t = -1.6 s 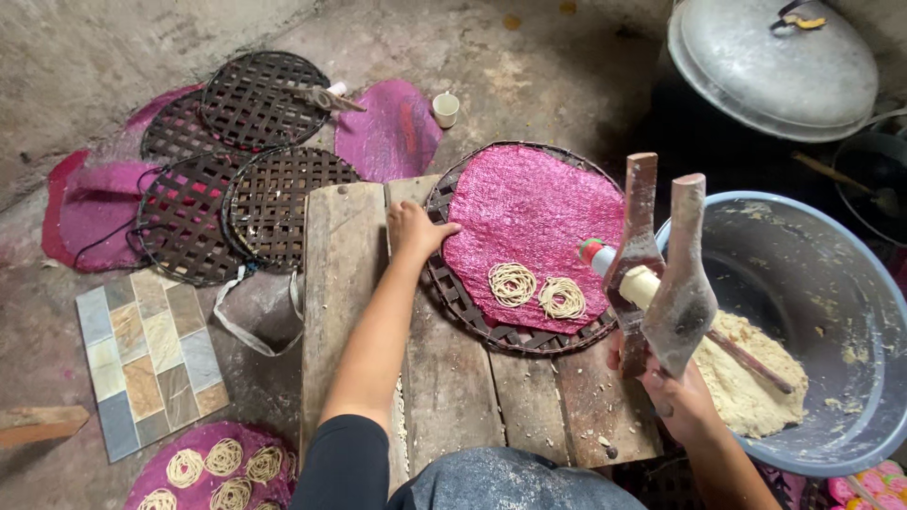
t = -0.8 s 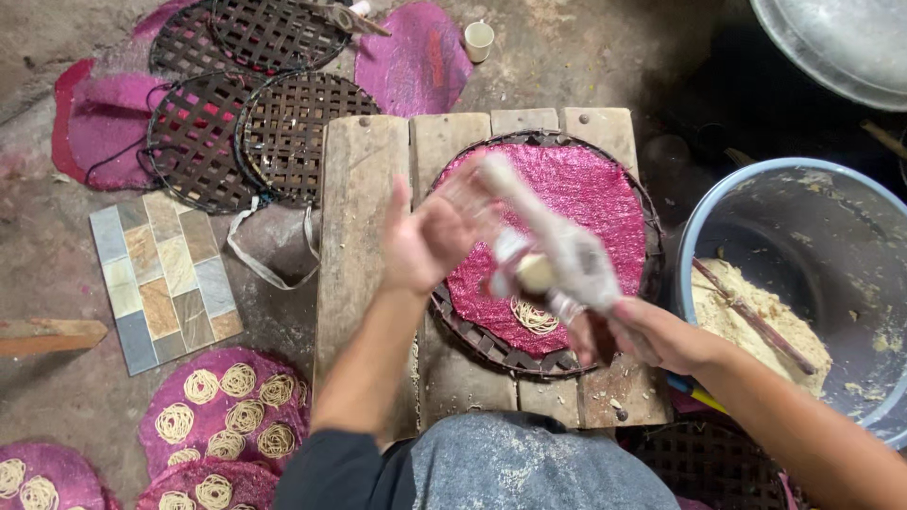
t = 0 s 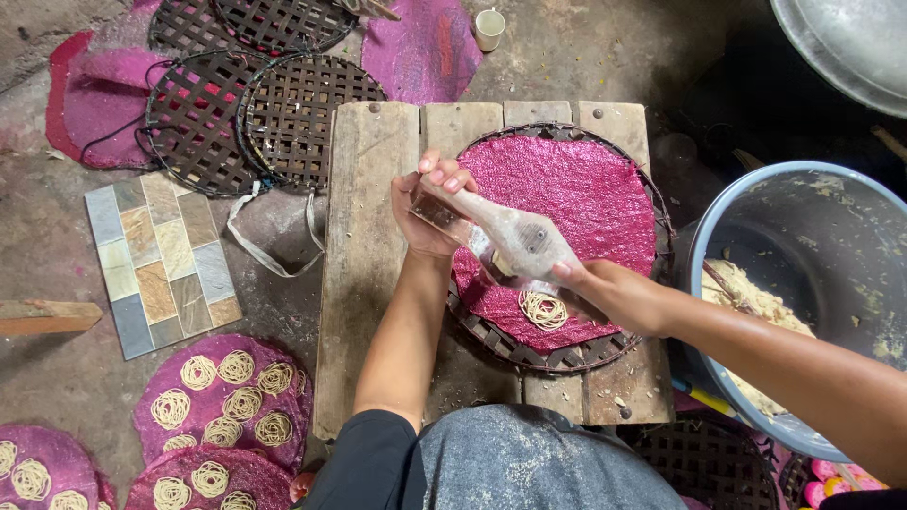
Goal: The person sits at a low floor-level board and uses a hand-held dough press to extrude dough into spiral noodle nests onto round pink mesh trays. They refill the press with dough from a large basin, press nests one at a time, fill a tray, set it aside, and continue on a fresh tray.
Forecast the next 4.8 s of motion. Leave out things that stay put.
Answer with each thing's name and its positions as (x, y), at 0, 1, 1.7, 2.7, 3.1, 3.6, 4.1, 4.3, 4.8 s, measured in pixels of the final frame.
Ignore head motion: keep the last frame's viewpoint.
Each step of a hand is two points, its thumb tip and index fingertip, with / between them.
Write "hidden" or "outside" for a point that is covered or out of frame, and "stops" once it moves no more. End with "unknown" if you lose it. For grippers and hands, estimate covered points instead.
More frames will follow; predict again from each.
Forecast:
wooden dough press: (519, 246) (540, 230) (532, 221) (517, 172) (521, 172) (528, 168) (516, 140) (529, 121) (528, 110)
left hand: (409, 176)/(425, 173) (462, 177)/(485, 186) (396, 146)/(455, 132) (395, 112)/(430, 120) (473, 151)/(489, 173) (430, 117)/(466, 102) (407, 50)/(442, 79) (417, 46)/(451, 73) (415, 42)/(455, 58)
right hand: (565, 266)/(575, 309) (582, 248)/(571, 247) (580, 223)/(575, 273) (551, 186)/(562, 199) (559, 183)/(555, 184) (576, 177)/(570, 218) (548, 150)/(549, 166) (559, 138)/(565, 150) (562, 124)/(570, 133)

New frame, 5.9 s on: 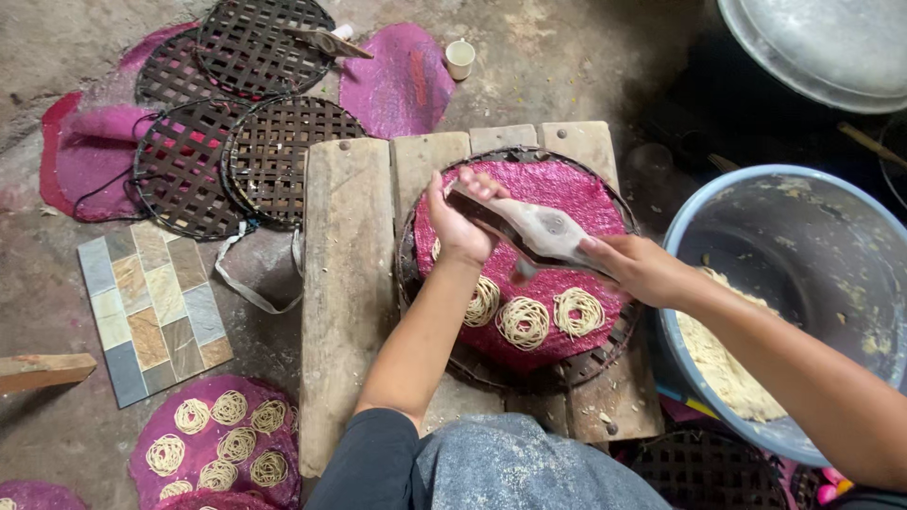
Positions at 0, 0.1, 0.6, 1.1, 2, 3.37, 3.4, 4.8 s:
wooden dough press: (541, 234) (533, 231) (529, 225) (551, 224) (546, 269) (705, 257) (705, 255) (747, 307)
wooden dough spatula: hidden hidden hidden hidden hidden (701, 321) (702, 316) (839, 351)
left hand: (426, 161)/(462, 180) (426, 165)/(458, 183) (422, 165)/(453, 181) (457, 165)/(493, 174) (566, 298)/(568, 290) (713, 280)/(719, 240) (715, 280)/(722, 240) (733, 325)/(763, 280)
right hand: (583, 240)/(582, 263) (571, 242)/(572, 255) (565, 238)/(564, 245) (590, 232)/(590, 245) (599, 324)/(622, 289) (733, 345)/(735, 346) (739, 341)/(739, 343) (853, 369)/(844, 356)

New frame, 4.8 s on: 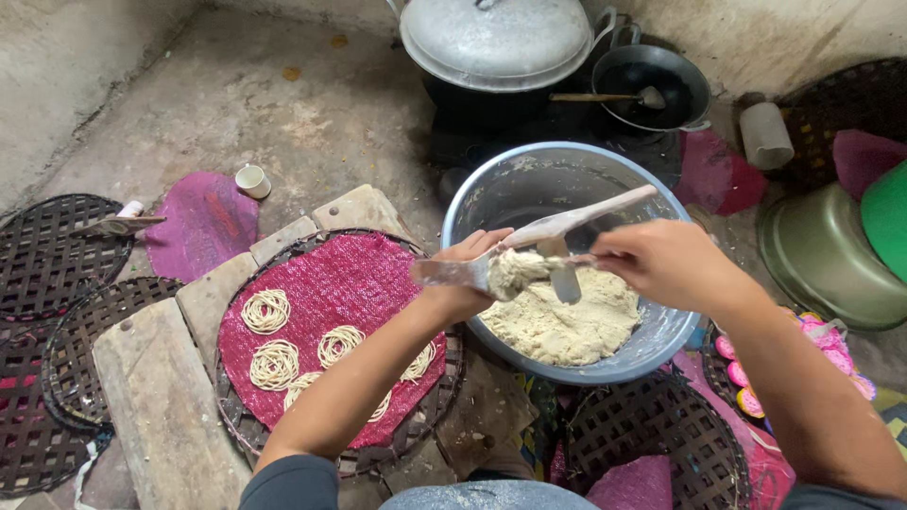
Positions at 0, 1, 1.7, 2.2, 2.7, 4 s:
wooden dough press: (517, 262) (497, 220) (492, 269) (486, 266) (487, 245) (491, 292)
wooden dough spatula: (581, 261) (555, 268) (574, 281) (574, 281) (596, 280) hidden
left hand: (518, 281)/(513, 236) (497, 229)/(458, 180) (508, 289)/(499, 246) (498, 279)/(496, 242) (495, 259)/(487, 210) (469, 348)/(484, 334)
right hand: (595, 269)/(588, 262) (564, 297)/(554, 269) (542, 288)/(543, 280) (547, 280)/(555, 275) (564, 277)/(558, 270) (543, 253)/(527, 186)

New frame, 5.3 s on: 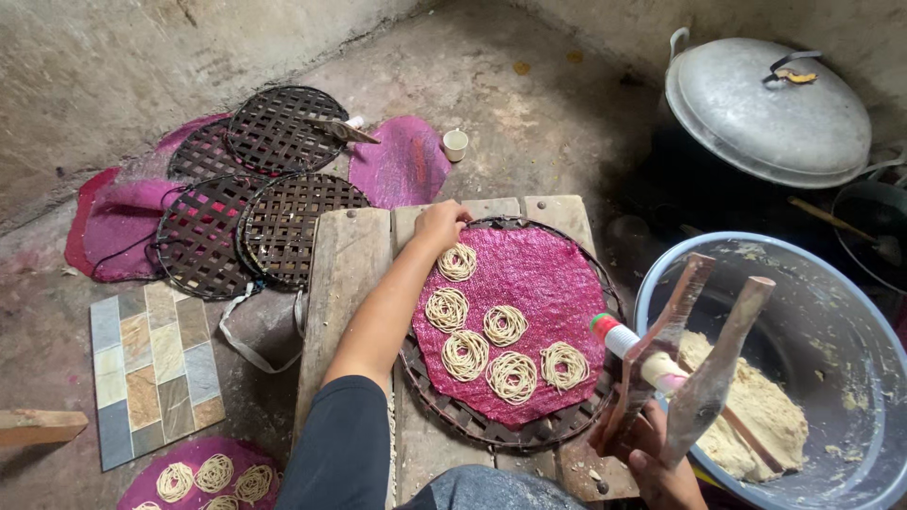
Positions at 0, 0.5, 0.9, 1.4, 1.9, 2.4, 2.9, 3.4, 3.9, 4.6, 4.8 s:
wooden dough press: (672, 374) (584, 330) (508, 338) (475, 298) (480, 294) (497, 278) (503, 261) (437, 256) (433, 247) (461, 237) (467, 225)
round woven tray with pink mesh: (510, 330) (489, 335) (497, 334) stops
left hand: (472, 219)/(478, 210) (396, 324)/(388, 296) (394, 256)/(447, 244) (380, 237)/(397, 237) (381, 232)/(400, 234) (426, 236)/(459, 248) (428, 282)/(438, 263) (311, 211)/(346, 219) (311, 198)/(349, 210) (396, 216)/(436, 232) (410, 238)/(419, 226)
right hand: (633, 454)/(620, 394) (595, 414)/(574, 372) (559, 353)/(545, 406) (517, 310)/(536, 353) (517, 303)/(535, 338) (530, 288)/(531, 300) (535, 282)/(533, 300) (475, 263)/(495, 289) (469, 254)/(483, 269) (489, 243)/(489, 244) (492, 238)/(495, 233)

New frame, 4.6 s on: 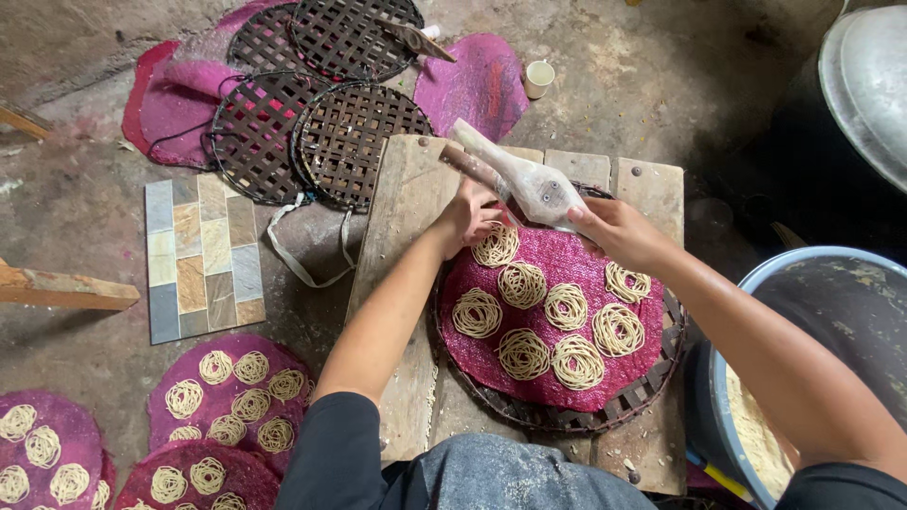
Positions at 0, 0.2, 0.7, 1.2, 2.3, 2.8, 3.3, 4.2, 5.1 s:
wooden dough press: (537, 194) (546, 182) (622, 255) (622, 237) (650, 215) (590, 243) (574, 481) (809, 477) (757, 356)
wooden dough spatula: (786, 447) (786, 447) (786, 447) (786, 447) (786, 447) (786, 447) (786, 447) (786, 447) (753, 424)
left hand: (471, 156)/(507, 181) (481, 185)/(490, 171) (526, 154)/(566, 173) (532, 151)/(559, 177) (598, 209)/(601, 189) (539, 200)/(561, 160) (567, 483)/(574, 472) (691, 442)/(689, 457) (756, 383)/(773, 334)
right hand: (570, 209)/(565, 207) (575, 204)/(574, 197) (666, 267)/(653, 308) (653, 255)/(651, 266) (679, 239)/(675, 260) (634, 256)/(624, 292) outside/(688, 467) outside (830, 436)/(852, 411)

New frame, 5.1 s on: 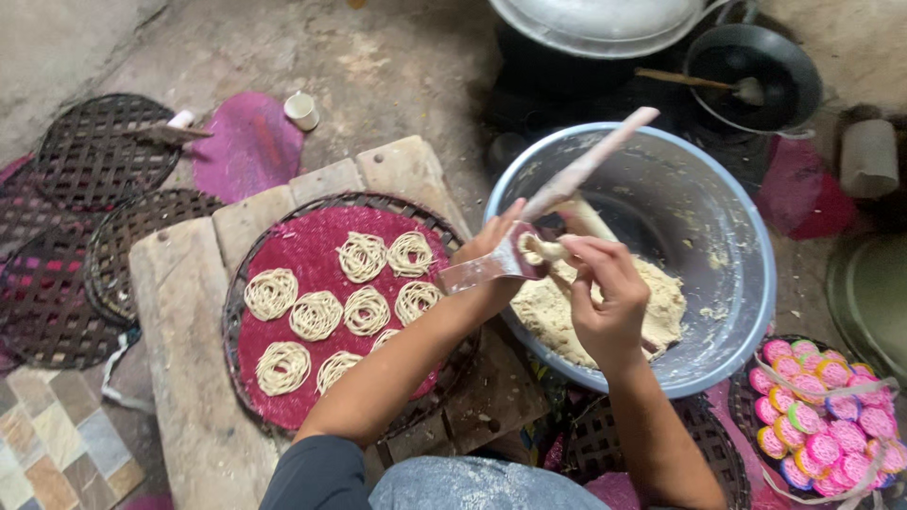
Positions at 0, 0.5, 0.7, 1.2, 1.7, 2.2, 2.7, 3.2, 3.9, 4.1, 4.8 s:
wooden dough press: (524, 238) (529, 227) (530, 223) (528, 227) (523, 204) (539, 236) (541, 245) (551, 236) (547, 197) (558, 192) (536, 244)
wooden dough spatula: (575, 290) (575, 289) (583, 265) (574, 275) (644, 282) (620, 244) (636, 283) (634, 270) (637, 250) (600, 267) (636, 292)
left hand: (537, 259)/(523, 214) (550, 237)/(535, 200) (555, 233)/(539, 195) (552, 238)/(531, 191) (538, 212)/(525, 174) (565, 265)/(559, 240) (550, 273)/(548, 231) (566, 260)/(566, 207) (561, 223)/(532, 148) (555, 213)/(527, 149) (543, 283)/(556, 228)
right hand: (573, 272)/(565, 244) (598, 306)/(606, 295) (612, 278)/(612, 274) (586, 277)/(572, 278) (664, 293)/(644, 286) (627, 260)/(623, 242) (607, 279)/(593, 262) (609, 265)/(602, 262) (638, 291)/(631, 261) (603, 290)/(601, 261) (608, 283)/(608, 271)

